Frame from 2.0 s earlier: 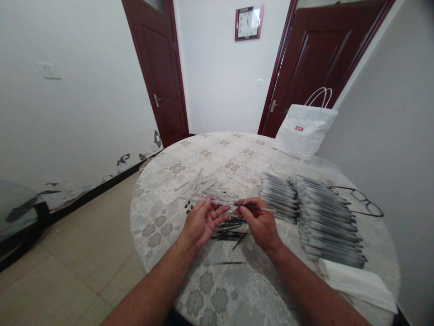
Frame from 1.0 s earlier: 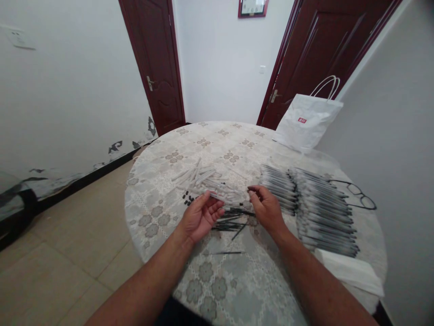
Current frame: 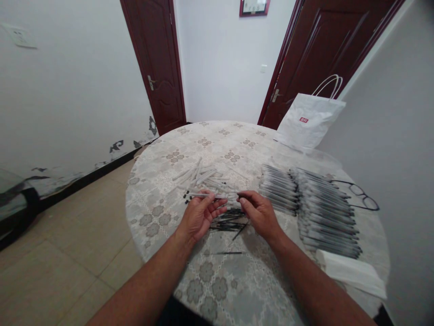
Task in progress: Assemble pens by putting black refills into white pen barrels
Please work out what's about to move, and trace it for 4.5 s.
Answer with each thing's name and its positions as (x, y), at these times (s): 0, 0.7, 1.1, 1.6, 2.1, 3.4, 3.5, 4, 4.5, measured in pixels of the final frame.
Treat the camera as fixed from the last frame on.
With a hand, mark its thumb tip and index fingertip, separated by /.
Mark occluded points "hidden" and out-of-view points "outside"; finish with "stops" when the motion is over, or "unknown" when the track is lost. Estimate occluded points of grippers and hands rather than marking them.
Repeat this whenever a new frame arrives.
white pen barrel: (208, 196) (212, 199) (212, 200) (216, 201) (216, 200) (215, 201) (215, 201) (223, 198) (224, 199)
black pen tip: (239, 197) (233, 202) (234, 202) (237, 203) (236, 205) (236, 204) (235, 205) hidden hidden
left hand: (217, 196)/(210, 195) (221, 200)/(215, 198) (222, 201)/(216, 200) (224, 202)/(217, 200) (225, 202)/(218, 200) (224, 202)/(217, 200) (225, 202)/(218, 201) (216, 195)/(214, 194) (212, 195)/(213, 194)
right hand: (242, 200)/(238, 195) (235, 206)/(234, 203) (235, 206)/(234, 204) (239, 205)/(237, 212) (239, 204)/(238, 213) (237, 208)/(235, 209) (237, 208)/(235, 211) (245, 200)/(244, 213) (238, 207)/(234, 204)

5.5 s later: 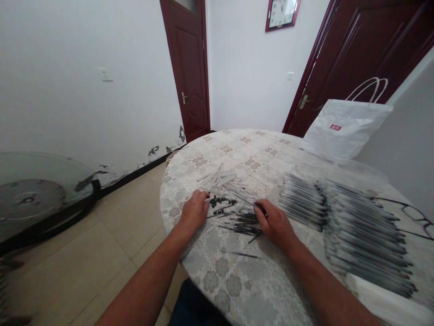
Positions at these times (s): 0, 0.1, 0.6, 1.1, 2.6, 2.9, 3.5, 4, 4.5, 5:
white pen barrel: (245, 201) (246, 201) (245, 200) (245, 200) (245, 199) (245, 199) (244, 200) (242, 200) (296, 186) hidden
left hand: (209, 203)/(211, 200) (214, 204)/(216, 202) (220, 206)/(221, 206) unknown
right hand: (257, 210)/(254, 206) (257, 210)/(254, 206) (256, 210)/(253, 206) (256, 209)/(253, 207) (256, 209)/(254, 206) (256, 210)/(253, 207) (255, 211)/(251, 209) (250, 208)/(252, 213) (290, 191)/(288, 189) (305, 194)/(303, 193)

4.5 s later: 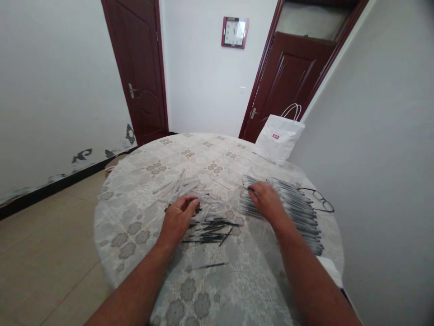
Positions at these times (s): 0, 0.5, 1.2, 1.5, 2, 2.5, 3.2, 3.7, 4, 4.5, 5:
pile of black refills: (212, 231) (215, 230) (211, 230) (212, 230) (214, 227) (214, 222) (206, 217) (204, 220) stops
left hand: (199, 202)/(199, 201) (215, 265)/(224, 232) (204, 224)/(207, 215) (202, 222)/(206, 215) (208, 233)/(211, 220) (212, 240)/(219, 224) (200, 220)/(203, 216) (174, 206)/(179, 201) (178, 207)/(181, 201) (167, 215)/(169, 212) (173, 208)/(178, 205)
right hand: (250, 194)/(247, 192) (260, 194)/(259, 193) outside/(187, 318) outside (212, 267)/(214, 269) (216, 237)/(214, 234) (215, 229)/(208, 221) (218, 229)/(211, 222) (218, 230)/(212, 226) (219, 232)/(213, 231) (219, 232)/(212, 231)

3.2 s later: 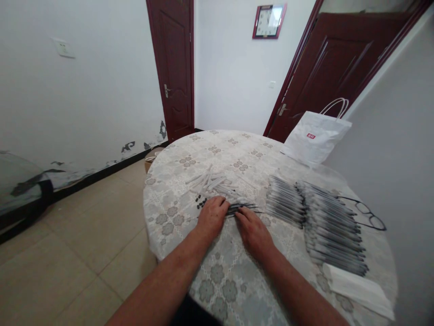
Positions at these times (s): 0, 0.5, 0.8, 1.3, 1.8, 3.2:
left hand: (227, 211)/(230, 208) (206, 195)/(210, 191) (209, 196)/(211, 191) (199, 202)/(200, 200) (203, 197)/(207, 195) (230, 193)/(228, 192)
right hand: (241, 222)/(235, 214) (244, 223)/(237, 215) (244, 224)/(238, 219) (245, 226)/(239, 224) (245, 226)/(239, 224) (256, 220)/(249, 217)

